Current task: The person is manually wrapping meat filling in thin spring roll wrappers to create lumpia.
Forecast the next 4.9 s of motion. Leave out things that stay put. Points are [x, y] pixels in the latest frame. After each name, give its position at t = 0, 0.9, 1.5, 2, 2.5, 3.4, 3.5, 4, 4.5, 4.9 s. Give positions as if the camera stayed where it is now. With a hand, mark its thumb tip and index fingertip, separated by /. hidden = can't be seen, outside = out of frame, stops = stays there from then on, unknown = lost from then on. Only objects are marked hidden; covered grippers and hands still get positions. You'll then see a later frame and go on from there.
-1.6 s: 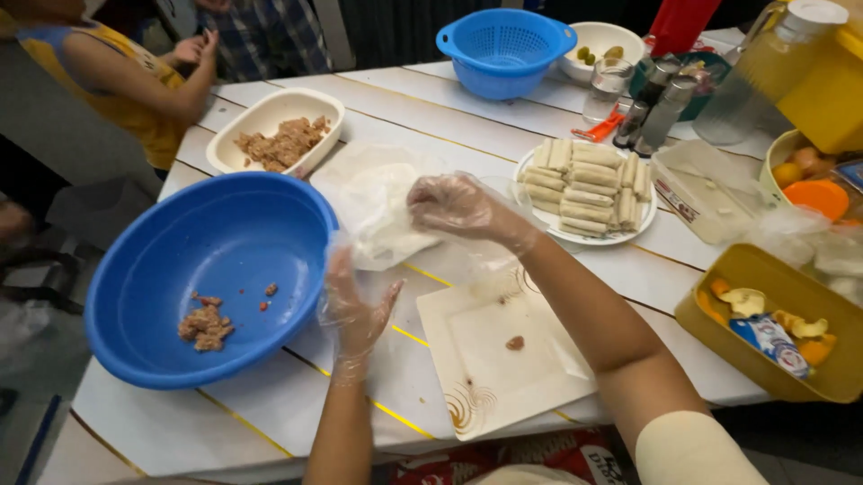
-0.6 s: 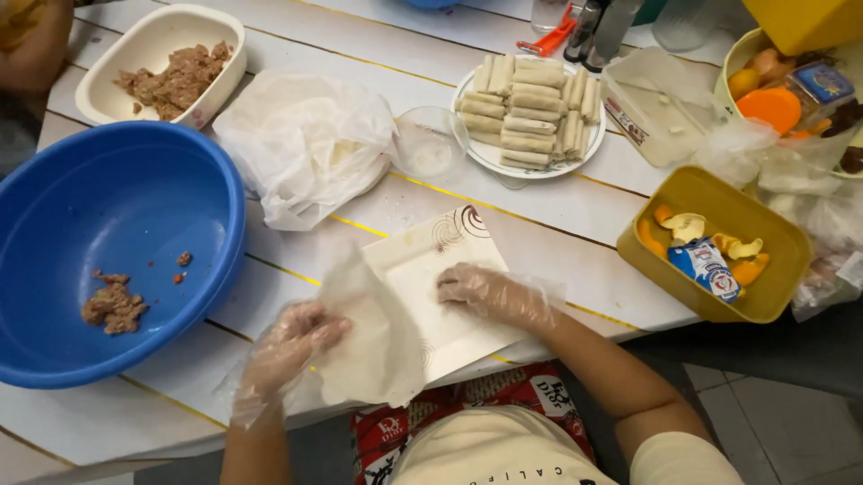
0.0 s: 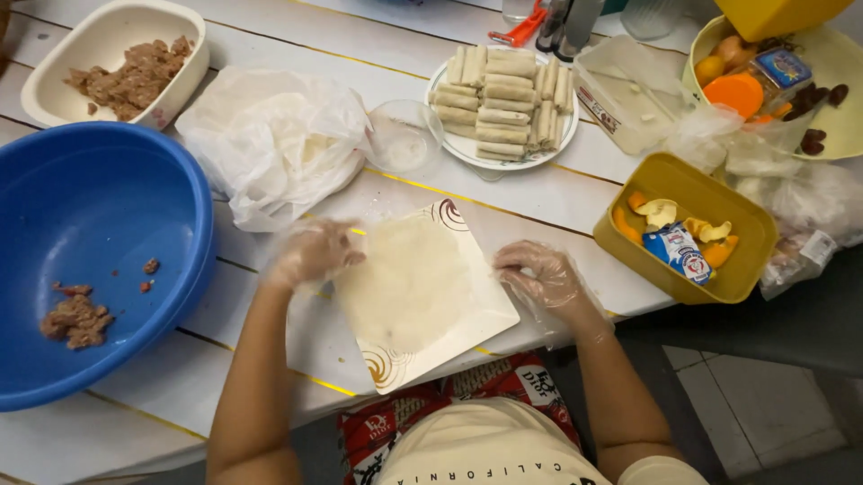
dab of meat filling: hidden hidden hidden hidden hidden [419, 308] [416, 309] [420, 308] [417, 313] [391, 333]
left hand: [360, 259]/[360, 231] [350, 296]/[331, 281] [346, 277]/[342, 287] [360, 268]/[355, 270] [398, 323]/[394, 311] [419, 317]/[416, 316] [420, 321]/[415, 315] [427, 319]/[424, 317] [421, 319]/[419, 315] [48, 391]/[34, 382]
right hand: [498, 275]/[491, 266] [430, 252]/[427, 243] [421, 244]/[420, 238] [443, 230]/[443, 228] [416, 322]/[400, 305] [426, 317]/[420, 308] [426, 318]/[420, 308] [424, 322]/[417, 314] [433, 320]/[420, 311] [336, 264]/[319, 264]

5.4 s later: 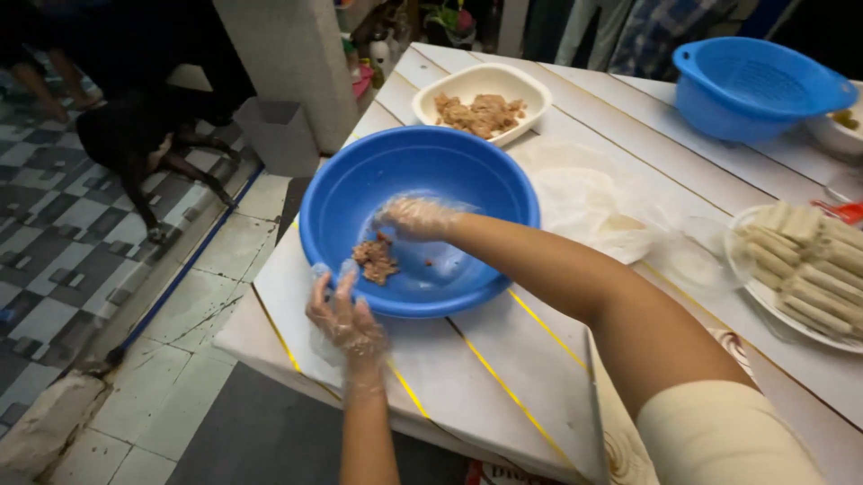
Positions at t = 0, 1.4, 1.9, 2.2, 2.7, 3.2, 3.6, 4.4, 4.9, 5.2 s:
dab of meat filling: hidden [673, 428] [686, 426] [690, 428] [680, 425] [686, 427] [685, 428] [682, 426] [680, 427] [692, 430]
small lump of ground meat: [382, 229] [679, 429] hidden hidden hidden hidden hidden hidden hidden hidden
left hand: [359, 302]/[354, 273] [603, 401]/[598, 393] [681, 435]/[680, 431] [677, 439]/[674, 426] [679, 434]/[678, 424] [683, 433]/[684, 427] [688, 437]/[683, 423] [683, 434]/[676, 426] [668, 434]/[671, 432] [680, 435]/[684, 434]
right hand: [384, 237]/[376, 221] [695, 424]/[691, 413] [719, 433]/[712, 411] [712, 435]/[709, 409] [698, 433]/[693, 415] [688, 435]/[690, 416] [693, 440]/[692, 420] [696, 433]/[697, 423] [711, 433]/[709, 426] [715, 433]/[715, 425]

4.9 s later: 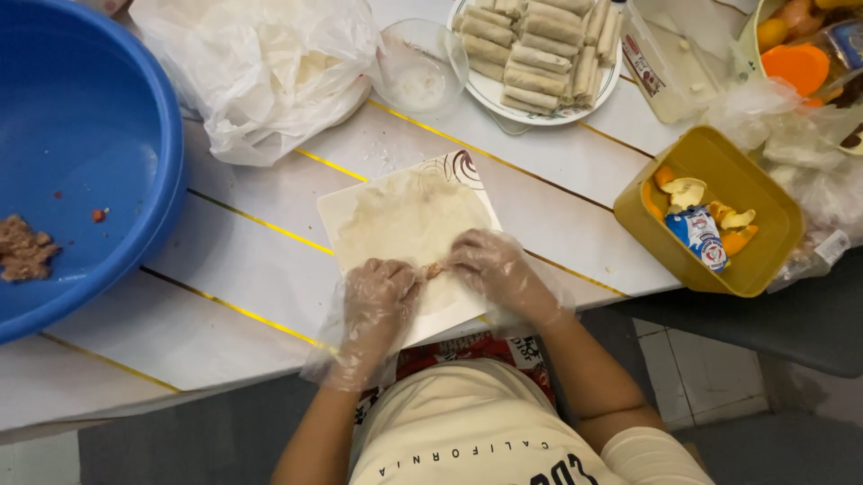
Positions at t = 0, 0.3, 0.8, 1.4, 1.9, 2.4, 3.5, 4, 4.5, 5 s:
thin spring roll wrapper: [413, 234] [413, 234] [413, 234] [413, 234] [413, 234] [413, 234] [425, 238] [429, 233] [432, 238] [410, 238]
left hand: [420, 284]/[419, 282] [427, 281]/[429, 279] [426, 280]/[430, 275] [425, 279]/[424, 267] [423, 281]/[432, 271] [425, 278]/[420, 277] [403, 290]/[414, 264] [386, 273]/[401, 244] [409, 288]/[416, 272] [392, 266]/[399, 237]
right hand: [448, 269]/[444, 264] [445, 271]/[442, 265] [441, 276]/[440, 266] [436, 268]/[433, 263] [441, 271]/[438, 268] [444, 276]/[433, 267] [435, 267]/[429, 248] [435, 264]/[429, 255] [470, 230]/[480, 211] [434, 257]/[421, 241]

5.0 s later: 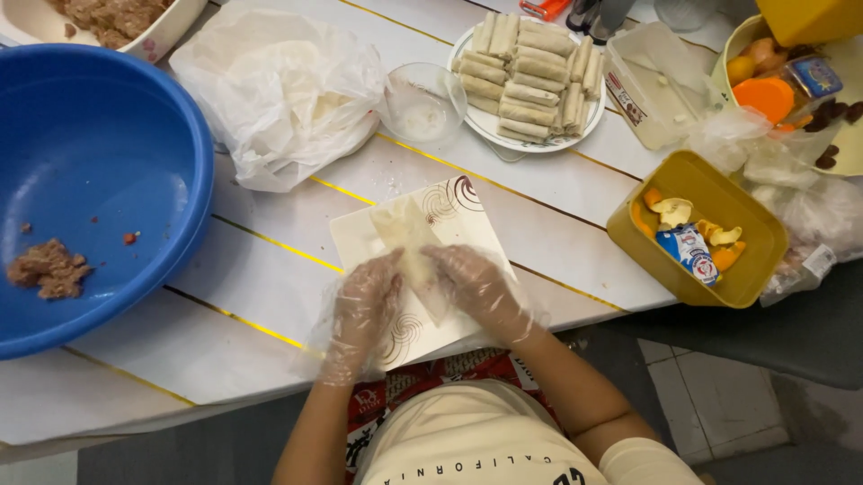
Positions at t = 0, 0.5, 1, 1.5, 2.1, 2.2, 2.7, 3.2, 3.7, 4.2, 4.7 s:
left hand: [398, 280]/[405, 252] [388, 278]/[403, 265] [389, 290]/[412, 276] [394, 303]/[414, 287] [400, 290]/[414, 274] [402, 292]/[414, 279] [395, 286]/[410, 259] [399, 289]/[406, 261] [400, 297]/[422, 274] [424, 320]/[435, 309] [436, 300]/[425, 282]
right hand: [437, 270]/[426, 255] [443, 283]/[427, 261] [457, 287]/[432, 266] [425, 228]/[413, 206] [417, 224]/[408, 229] [423, 260]/[401, 260] [457, 261]/[408, 249] [453, 251]/[418, 223] [468, 278]/[446, 271] [467, 286]/[443, 284] [458, 279]/[457, 275]

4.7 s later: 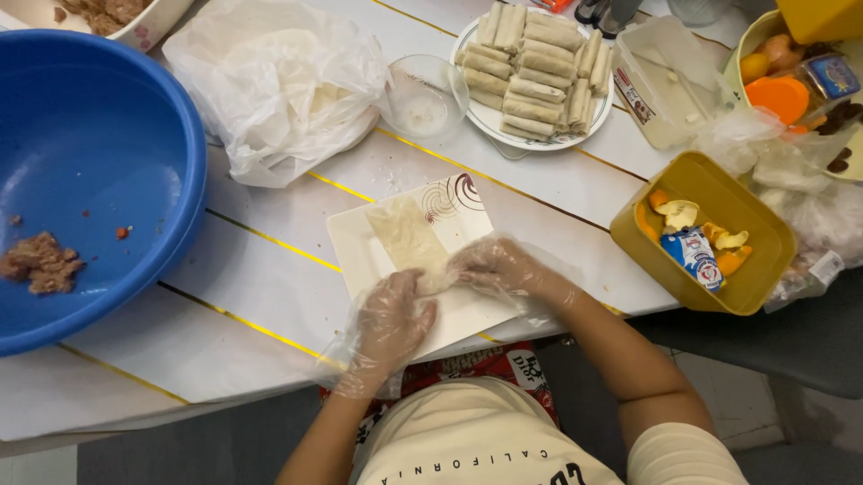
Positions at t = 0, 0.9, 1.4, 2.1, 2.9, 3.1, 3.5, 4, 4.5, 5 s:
thin spring roll wrapper: [414, 249] [411, 247] [410, 248] [406, 240] [400, 235] [399, 234] [398, 234] [423, 254] stops
left hand: [433, 302]/[422, 283] [426, 296]/[427, 293] [422, 298]/[422, 292] [417, 281]/[412, 280] [405, 279]/[403, 277] [400, 274]/[401, 272] [401, 271]/[401, 272] [408, 281]/[409, 284] stops
right hand: [456, 280]/[455, 276] [436, 274]/[441, 254] [450, 288]/[446, 274] [432, 279]/[430, 271] [416, 268]/[414, 260] [419, 270]/[414, 262] [418, 261]/[417, 257] [433, 290]/[430, 281] [430, 286]/[428, 276] [432, 278]/[434, 274]

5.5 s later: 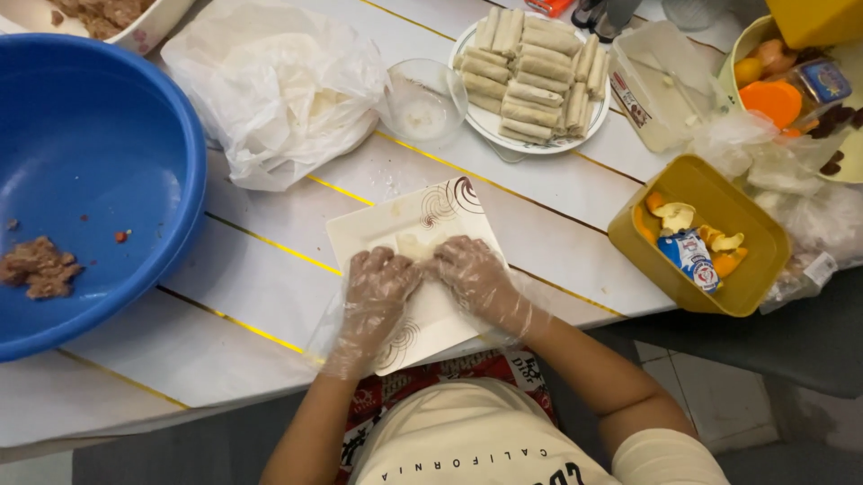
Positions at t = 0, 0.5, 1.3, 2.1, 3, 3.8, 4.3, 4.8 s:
thin spring roll wrapper: [421, 259] [423, 255] [418, 262] [418, 255] [404, 157] [404, 136] [416, 132] [413, 127]
left hand: [419, 282]/[420, 276] [419, 270]/[413, 267] [417, 278]/[414, 276] [411, 262]/[415, 258] [389, 186]/[387, 148] [396, 157]/[397, 132] [411, 153]/[419, 129] [412, 156]/[409, 127]
right hand: [432, 275]/[432, 271] [432, 274]/[435, 270] [428, 276]/[428, 270] [424, 254]/[422, 243] [425, 168]/[410, 138] [427, 156]/[424, 124] [422, 155]/[431, 104] [429, 146]/[439, 124]

